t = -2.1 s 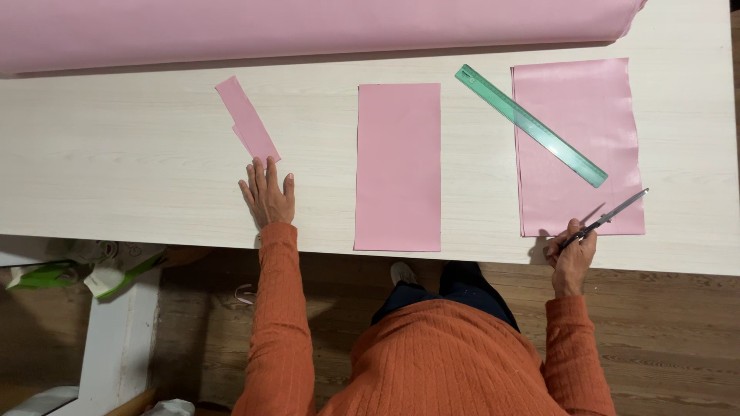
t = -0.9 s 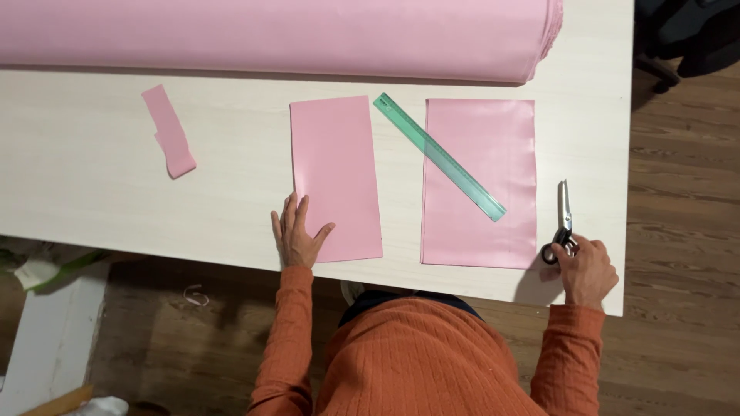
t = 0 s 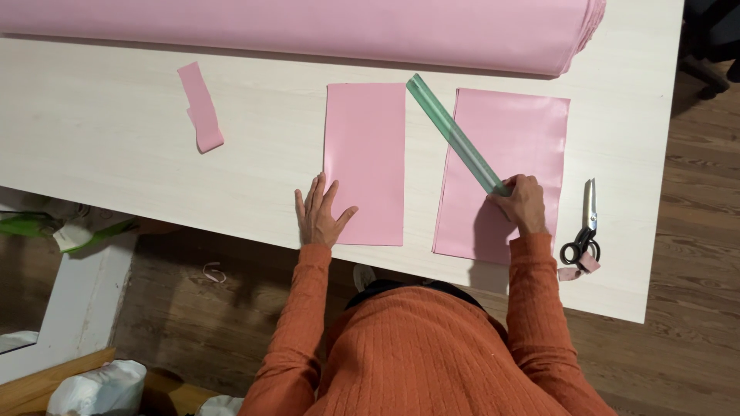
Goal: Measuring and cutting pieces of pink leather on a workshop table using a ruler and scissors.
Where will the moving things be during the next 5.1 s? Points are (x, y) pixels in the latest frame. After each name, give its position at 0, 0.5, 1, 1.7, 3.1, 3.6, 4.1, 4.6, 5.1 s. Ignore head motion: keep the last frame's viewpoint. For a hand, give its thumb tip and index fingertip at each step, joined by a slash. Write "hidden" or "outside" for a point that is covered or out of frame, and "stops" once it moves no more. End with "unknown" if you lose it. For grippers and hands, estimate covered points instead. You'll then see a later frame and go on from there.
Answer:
green transparent ruler: (461, 141) (401, 154) (374, 163) (372, 163) (378, 142) (376, 145) (359, 160) (667, 124) (615, 138)
left hand: (357, 207)/(337, 181) (362, 204)/(343, 183) (378, 220)/(374, 192) (379, 225)/(374, 194) (365, 205)/(362, 182) (367, 205)/(363, 183) (368, 207)/(365, 185) (468, 264)/(477, 224) (463, 268)/(471, 250)
right hand: (488, 197)/(506, 187) (419, 205)/(422, 191) (381, 232)/(390, 198) (405, 251)/(407, 227) (393, 218)/(396, 195) (418, 218)/(419, 187) (406, 212)/(410, 211) (642, 204)/(658, 192) (586, 219)/(596, 214)

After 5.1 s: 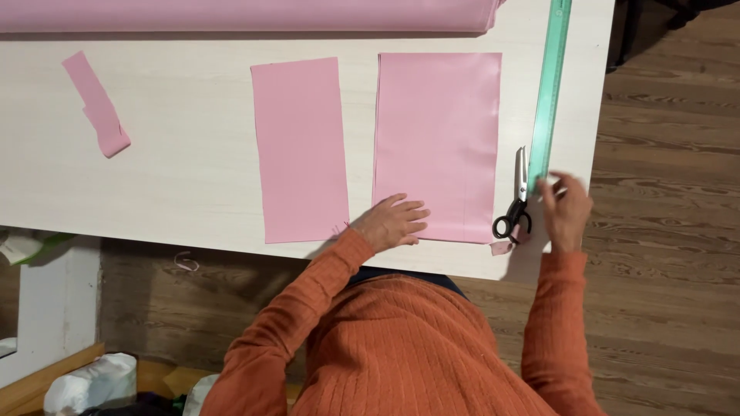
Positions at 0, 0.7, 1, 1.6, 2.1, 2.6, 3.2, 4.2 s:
black-handled scissors: (519, 202) (505, 198) (525, 204) (410, 205) (381, 206) (393, 225) (338, 271) (327, 260)
narrow pink leather rectangle: (301, 150) (301, 150) (301, 150) (328, 234) (264, 156) (202, 138) stops
pink leather sheet: (437, 147) (423, 124) (349, 125) (333, 138) (333, 138) (333, 138) (318, 143) (309, 146)
left hand: (418, 243)/(425, 224) (406, 186)/(416, 178) (329, 165)/(333, 156) (321, 221)/(302, 182) (244, 208)/(224, 189) (271, 202)/(258, 184) (352, 231)/(354, 230) (346, 231)/(349, 233)
right hand: (538, 178)/(548, 171) (505, 228)/(528, 204) (509, 222)/(529, 206) (410, 225)/(412, 218) (381, 232)/(393, 206) (396, 250)/(403, 238) (359, 298)/(355, 308) (344, 282)/(343, 290)

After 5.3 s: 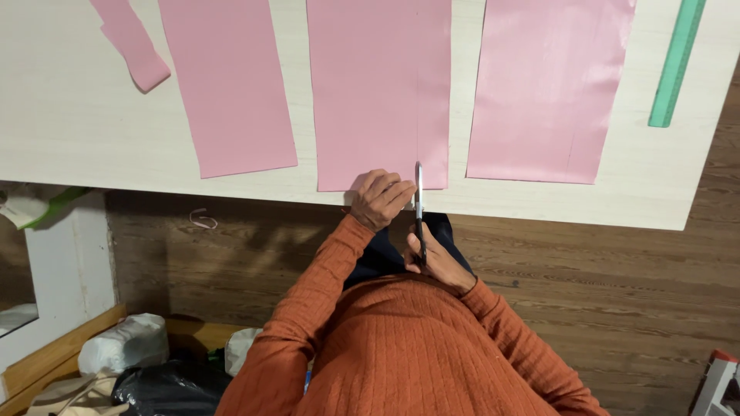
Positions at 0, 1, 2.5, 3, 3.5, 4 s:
black-handled scissors: (419, 215) (420, 209) (424, 206) (425, 203) (428, 200) (426, 192)
pink leather sheet: (380, 81) (381, 86) (396, 93) (394, 93) (404, 89) (400, 89)
left hand: (411, 187)/(411, 189) (410, 198)/(411, 196) (414, 209)/(414, 210) (406, 211)/(409, 204) (416, 224)/(426, 201) (411, 224)/(420, 200)
right hand: (409, 232)/(405, 241) (410, 222)/(405, 234) (415, 213)/(403, 214) (420, 212)/(405, 211) (419, 208)/(408, 214) (418, 201)/(410, 209)

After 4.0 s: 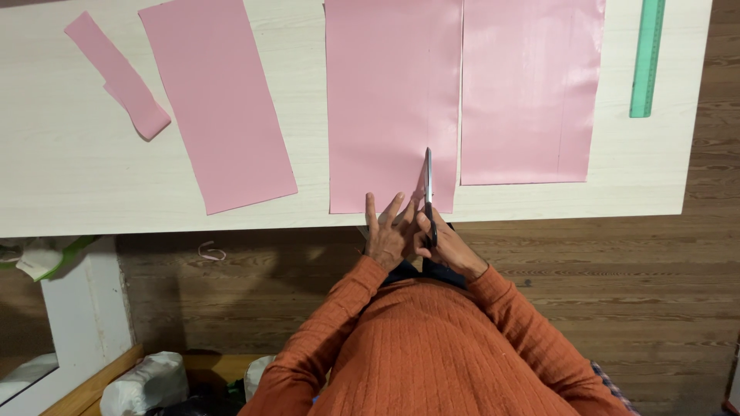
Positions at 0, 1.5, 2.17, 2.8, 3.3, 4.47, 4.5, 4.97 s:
black-handled scissors: (429, 200) (427, 152) (431, 124) (431, 95) (433, 73) (450, 33) (459, 32) (591, 107)
pink leather sheet: (393, 104) (392, 112) (394, 108) (393, 106) (397, 105) (384, 111) (382, 110) (372, 88)
straight pink leather strip: hidden hidden hidden hidden hidden (443, 116) (443, 116) (447, 98)
left hand: (417, 232)/(423, 208) (413, 230)/(415, 222) (415, 228)/(428, 211) (416, 228)/(429, 211) (417, 228)/(430, 212) (432, 227)/(432, 208) (435, 227)/(433, 208) (433, 173)/(434, 171)
right hand: (421, 210)/(415, 218) (419, 160)/(412, 169) (419, 134)/(415, 148) (418, 106)/(415, 120) (420, 76)/(420, 99) (445, 40)/(438, 62) (453, 41)/(443, 62) (591, 111)/(563, 120)

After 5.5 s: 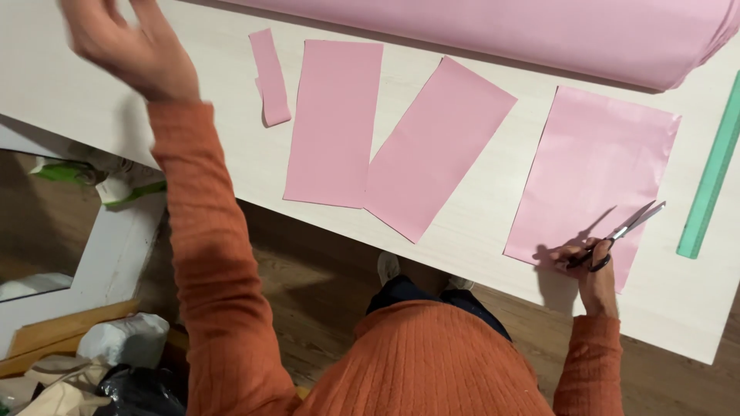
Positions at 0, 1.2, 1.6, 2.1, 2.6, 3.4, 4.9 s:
black-handled scissors: (613, 237) (601, 268) (592, 316) (569, 328) (574, 308) (574, 304) (564, 304)
pink leather sheet: (592, 185) (592, 185) (592, 185) (594, 179) (606, 182) (617, 185) (610, 193)
notched pink leather scrap: (269, 79) (218, 78) (230, 91) stops
left hand: outside/(147, 12) (262, 123)/(240, 103) (502, 279)/(520, 263) (561, 268)/(561, 266) (571, 269)/(565, 272) (581, 267)/(574, 271) (576, 283)/(571, 284)
right hand: (608, 243)/(575, 252) (586, 268)/(567, 271) (599, 337)/(555, 321) (573, 340)/(543, 345) (571, 318)/(553, 321) (565, 315)/(551, 321) (554, 315)/(546, 320)

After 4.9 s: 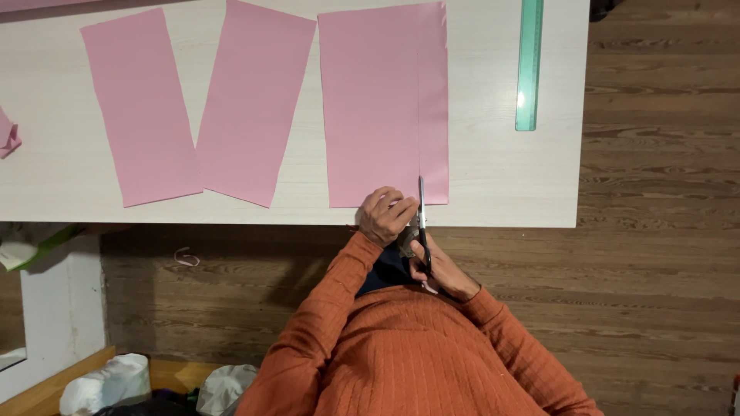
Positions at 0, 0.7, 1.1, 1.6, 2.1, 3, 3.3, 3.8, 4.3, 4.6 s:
black-handled scissors: (422, 224) (425, 220) (427, 218) (430, 213) (433, 214) (435, 200) (434, 194) (438, 184) (441, 171) (440, 163)
pink leather sheet: (385, 107) (390, 111) (392, 112) (399, 115) (407, 113) (404, 111) (404, 112) (406, 116) stops
left hand: (413, 202)/(414, 204) (417, 206)/(416, 210) (416, 206)/(416, 211) (419, 221)/(420, 216) (417, 236)/(427, 221) (417, 237)/(427, 220) (419, 238)/(426, 223) (414, 243)/(418, 238) (422, 240)/(421, 237) (424, 242)/(427, 234)
right hand: (414, 238)/(412, 245) (417, 231)/(416, 241) (419, 227)/(413, 233) (423, 221)/(412, 223) (425, 223)/(414, 227) (424, 210)/(416, 216) (426, 202)/(417, 208) (430, 190)/(421, 199) (429, 180)/(423, 192) (424, 170)/(420, 186)

